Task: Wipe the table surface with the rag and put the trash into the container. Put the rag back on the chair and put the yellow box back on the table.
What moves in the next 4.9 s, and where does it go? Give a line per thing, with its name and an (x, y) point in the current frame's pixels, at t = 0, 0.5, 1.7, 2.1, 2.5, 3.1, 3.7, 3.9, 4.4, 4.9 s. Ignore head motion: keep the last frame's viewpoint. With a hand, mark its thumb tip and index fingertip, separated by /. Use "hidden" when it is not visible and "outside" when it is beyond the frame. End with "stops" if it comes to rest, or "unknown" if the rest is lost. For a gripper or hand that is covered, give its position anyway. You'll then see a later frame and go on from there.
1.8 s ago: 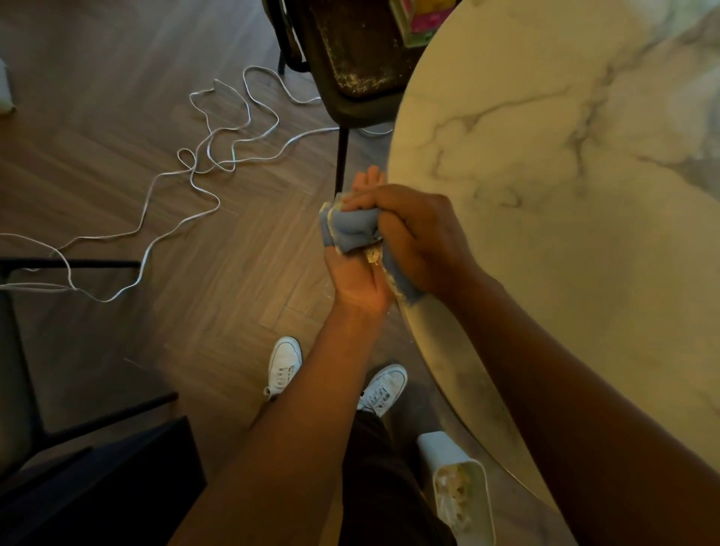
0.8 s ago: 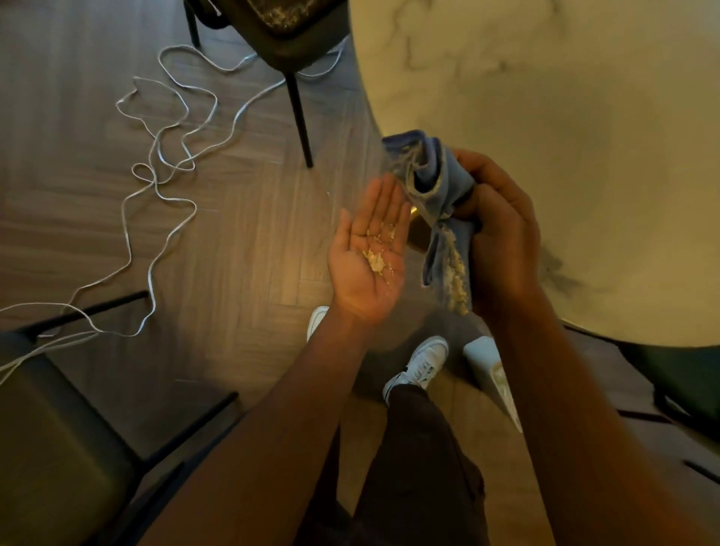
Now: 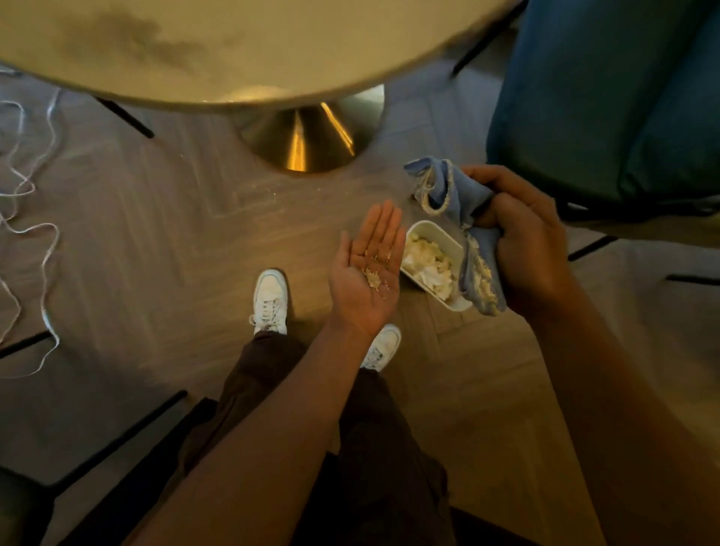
blue cleaning rag: (465, 220) (512, 258) (476, 282) (467, 265) (478, 264) (481, 269) (607, 262) (551, 172) outside outside
small pile of crumbs: (374, 278) (429, 266) hidden hidden hidden hidden hidden hidden hidden hidden
left hand: (353, 235)/(390, 215) (429, 232)/(457, 238) (462, 263)/(464, 257) (475, 247)/(463, 222) (464, 246)/(464, 233) (451, 254)/(445, 239) (519, 208)/(488, 209) (425, 128)/(392, 134) outside outside
right hand: (483, 203)/(451, 186) (514, 260)/(504, 242) (473, 277)/(462, 271) (462, 282)/(465, 266) (474, 282)/(479, 262) (489, 287)/(509, 272) (649, 267)/(647, 251) (607, 212)/(630, 180) outside outside

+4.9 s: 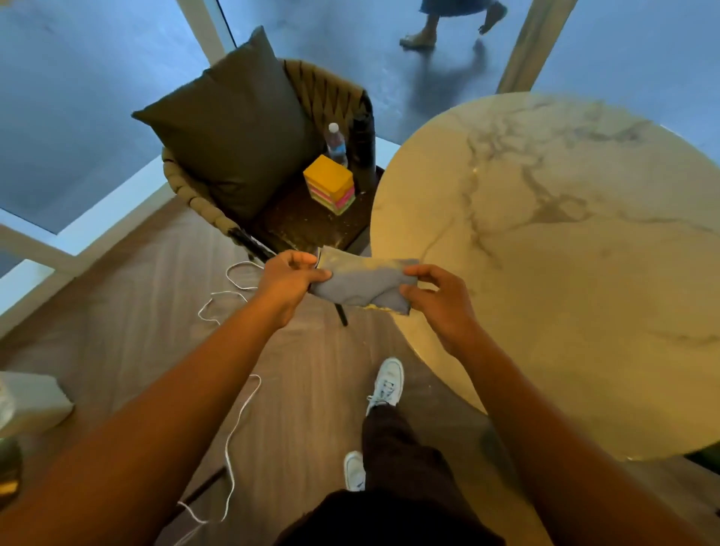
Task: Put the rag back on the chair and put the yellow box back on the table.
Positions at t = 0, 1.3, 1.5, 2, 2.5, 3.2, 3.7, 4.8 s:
blue cleaning rag: (363, 281) (315, 249) (315, 250) (310, 229) (303, 220) stops
yellow box with pink and green layers: (330, 184) (330, 184) (330, 184) (330, 184) (330, 184) (330, 184) (330, 184) (320, 169)
left hand: (331, 273)/(317, 264) (293, 232)/(303, 219) (293, 233)/(304, 219) (301, 220)/(308, 212) (341, 200)/(348, 190) (330, 194)/(337, 184) (290, 160)/(295, 151) (303, 147)/(307, 164)
right hand: (406, 289)/(406, 274) (314, 250)/(323, 239) (317, 249)/(324, 238) (316, 227)/(317, 223) (374, 213)/(382, 213) (353, 210)/(363, 212) (315, 169)/(325, 174) (328, 168)/(342, 178)

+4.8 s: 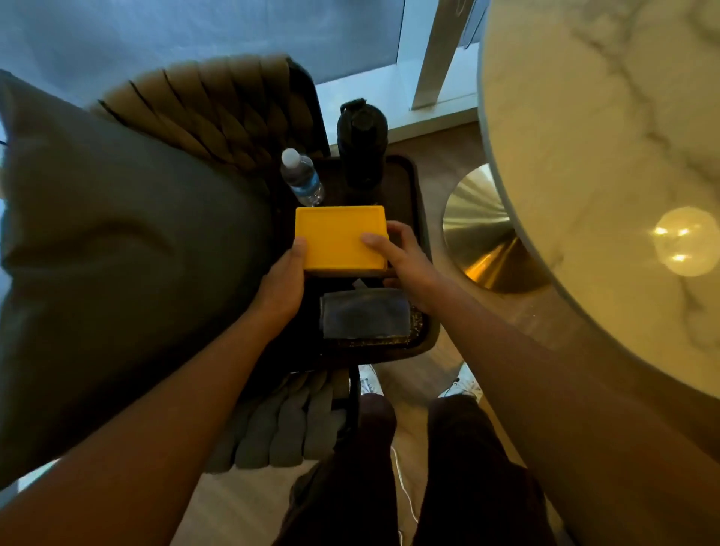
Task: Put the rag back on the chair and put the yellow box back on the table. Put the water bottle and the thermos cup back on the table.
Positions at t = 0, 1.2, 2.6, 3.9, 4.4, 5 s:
yellow box with pink and green layers: (341, 240) outside outside outside outside outside
left hand: (300, 234)/(302, 241) outside outside outside outside (713, 207)/(663, 189)
right hand: (369, 237)/(380, 227) outside outside outside outside outside

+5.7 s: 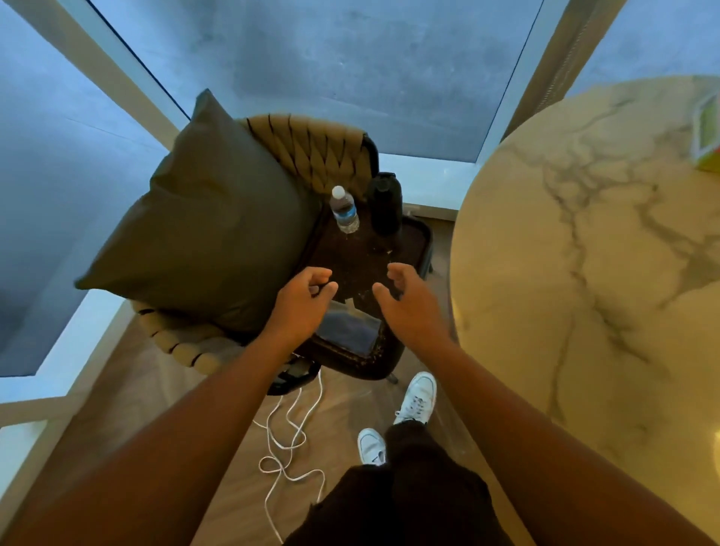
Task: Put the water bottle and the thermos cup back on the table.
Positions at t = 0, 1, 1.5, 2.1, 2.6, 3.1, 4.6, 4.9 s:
clear plastic water bottle: (344, 211) (343, 206) (329, 229) (390, 252) (626, 313) outside outside outside
left hand: (334, 283)/(332, 273) (349, 219)/(342, 195) (338, 242)/(335, 216) (397, 273)/(401, 228) (627, 346)/(623, 282) outside/(719, 329) outside outside
right hand: (375, 285)/(388, 264) (341, 227)/(360, 217) (332, 247)/(342, 236) (374, 278)/(399, 260) (564, 332)/(600, 314) (650, 371)/(678, 350) outside outside

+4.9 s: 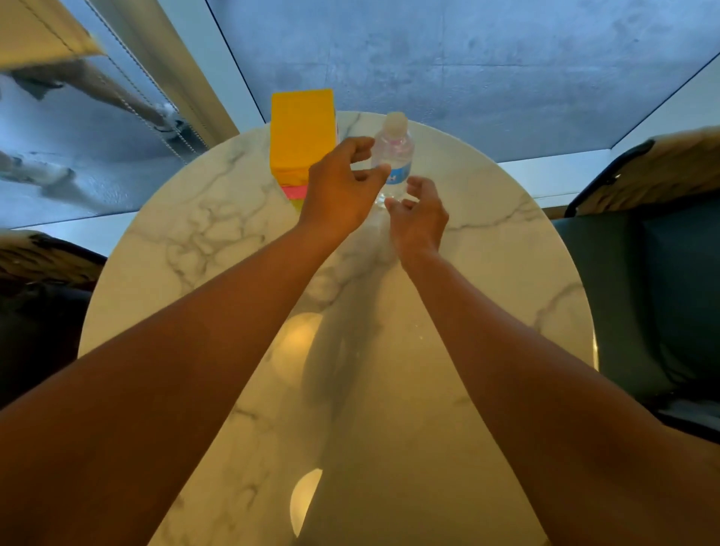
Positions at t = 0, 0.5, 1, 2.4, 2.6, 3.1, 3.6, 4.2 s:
clear plastic water bottle: (391, 161) (389, 144) stops
black thermos cup: (72, 304) (72, 304) (72, 304) (72, 304) (72, 304) (88, 300) (92, 293) outside
left hand: (386, 164)/(370, 139) (376, 158)/(368, 137) (256, 325)/(260, 311) outside outside (72, 330)/(65, 296) (83, 323)/(77, 292) outside
right hand: (390, 199)/(407, 182) (393, 195)/(404, 168) (311, 317)/(310, 305) outside/(21, 366) (35, 358)/(62, 333) (103, 324)/(122, 308) (106, 318)/(124, 305) outside

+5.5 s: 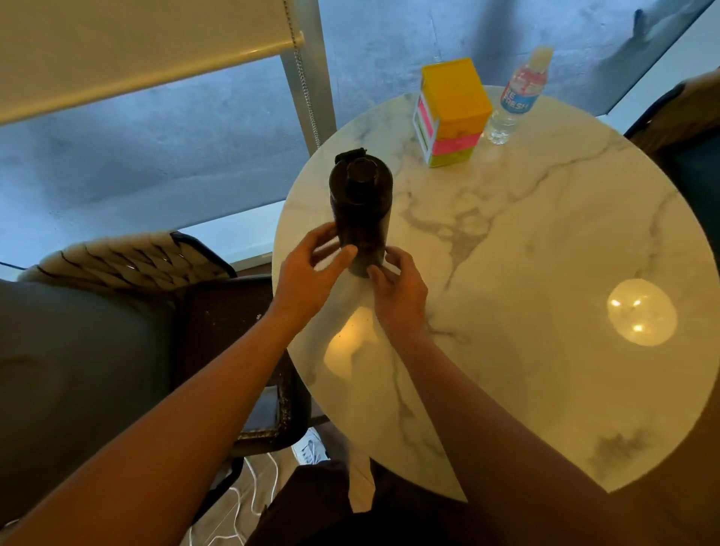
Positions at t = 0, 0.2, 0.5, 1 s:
black thermos cup: (361, 212) (363, 210) (376, 179) (395, 107)
left hand: (350, 248)/(337, 225) (336, 249)/(343, 240) (353, 219)/(354, 211) (375, 149)/(374, 149)
right hand: (372, 267)/(384, 248) (378, 266)/(387, 248) (386, 238)/(396, 222) (406, 175)/(412, 160)

